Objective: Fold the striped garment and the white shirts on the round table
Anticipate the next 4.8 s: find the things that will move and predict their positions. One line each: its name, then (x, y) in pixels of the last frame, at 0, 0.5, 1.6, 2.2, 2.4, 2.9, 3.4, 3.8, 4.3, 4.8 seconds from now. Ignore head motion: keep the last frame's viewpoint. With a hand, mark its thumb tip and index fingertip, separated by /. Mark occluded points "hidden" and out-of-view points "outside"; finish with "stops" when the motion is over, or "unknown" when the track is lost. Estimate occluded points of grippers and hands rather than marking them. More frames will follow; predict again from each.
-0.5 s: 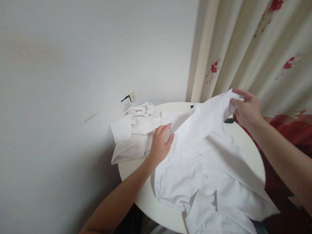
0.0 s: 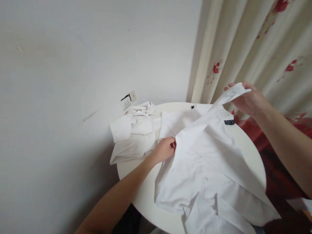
left hand: (176, 147)/(178, 149) (191, 167)/(201, 163) (158, 147)/(161, 143) (159, 148)/(162, 143) (160, 148)/(163, 142) (162, 142)/(163, 139) (171, 170)/(176, 156) (171, 176)/(180, 163) (181, 177)/(189, 164) (174, 192)/(185, 176)
right hand: (234, 87)/(239, 88) (236, 106)/(240, 107) unknown

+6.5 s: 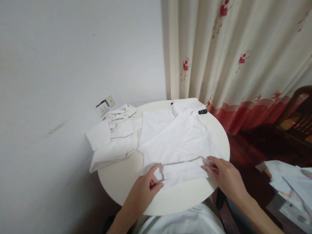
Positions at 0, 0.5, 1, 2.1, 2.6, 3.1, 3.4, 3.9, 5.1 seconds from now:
white button-up shirt: (179, 148) (180, 150) (180, 150) (180, 149) (180, 154) (178, 176) (176, 160) (175, 150) (175, 149)
left hand: (160, 183)/(161, 167) (150, 186)/(150, 184) (145, 194)/(152, 190) (141, 187)/(151, 181) (128, 193)/(137, 191) (116, 225)/(117, 230) (133, 155)/(130, 163) (143, 142)/(142, 147) (178, 147)/(182, 138)
right hand: (205, 166)/(208, 160) (228, 166)/(228, 169) (227, 165)/(228, 165) (232, 174)/(224, 171) (238, 178)/(232, 177) unknown

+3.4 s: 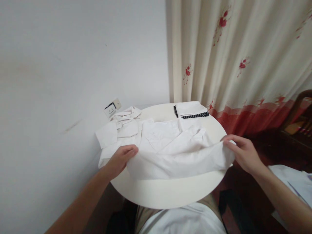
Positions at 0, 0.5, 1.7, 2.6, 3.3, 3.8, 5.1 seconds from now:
white button-up shirt: (178, 156) (177, 149) (177, 148) (177, 148) (175, 156) (174, 157) (174, 158)
left hand: (139, 151)/(136, 158) (147, 141)/(146, 146) (180, 147)/(184, 138) (144, 175)/(151, 157) (133, 170)/(139, 162) (142, 131)/(141, 127) (164, 132)/(166, 127)
right hand: (222, 142)/(222, 145) (204, 136)/(204, 138) (184, 146)/(178, 136) (211, 157)/(204, 144) (214, 156)/(213, 156) (200, 127)/(202, 122) (178, 130)/(177, 123)

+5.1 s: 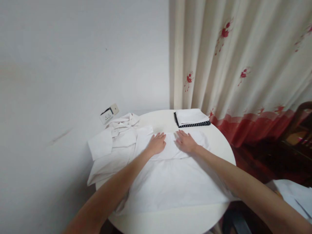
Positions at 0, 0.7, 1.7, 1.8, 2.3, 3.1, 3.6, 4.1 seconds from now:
white button-up shirt: (175, 172) (176, 167) (176, 170) (177, 170) (178, 169) (179, 167) (178, 164) (178, 164)
left hand: (164, 142)/(166, 135) (182, 180)/(187, 163) (145, 202)/(153, 182) (140, 210)/(149, 186) (122, 205)/(139, 200) (141, 154)/(139, 158) (141, 149)/(141, 149) (177, 163)/(179, 151)
right hand: (179, 140)/(178, 132) (177, 165)/(172, 152) (212, 204)/(201, 182) (219, 205)/(207, 184) (236, 198)/(223, 191) (211, 144)/(209, 144) (206, 141)/(204, 143) (178, 160)/(175, 148)

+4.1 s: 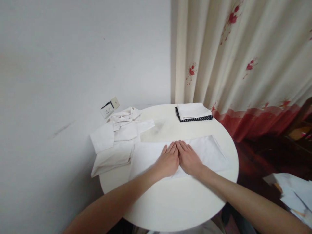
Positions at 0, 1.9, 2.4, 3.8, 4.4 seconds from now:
white button-up shirt: (179, 158) (184, 143) (184, 142) (184, 141) (180, 142)
left hand: (179, 157)/(180, 145) (150, 156)/(152, 153) (143, 148)/(148, 148) (183, 136)/(182, 128) (156, 141)/(155, 134)
right hand: (180, 154)/(176, 142) (225, 147)/(219, 145) (223, 145)/(216, 142) (185, 135)/(186, 128) (206, 133)/(208, 128)

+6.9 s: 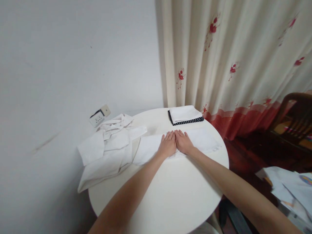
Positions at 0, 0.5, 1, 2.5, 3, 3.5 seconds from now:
white button-up shirt: (176, 145) (177, 144) (177, 145) (176, 156) stops
left hand: (176, 140)/(176, 133) (158, 146)/(158, 137) (145, 163)/(151, 154) (176, 150)/(177, 141) (149, 151)/(149, 142) (182, 158)/(182, 147)
right hand: (176, 138)/(174, 131) (199, 136)/(201, 130) (210, 152)/(203, 145) (178, 147)/(174, 138) (200, 144)/(199, 137) (212, 141)/(213, 138)

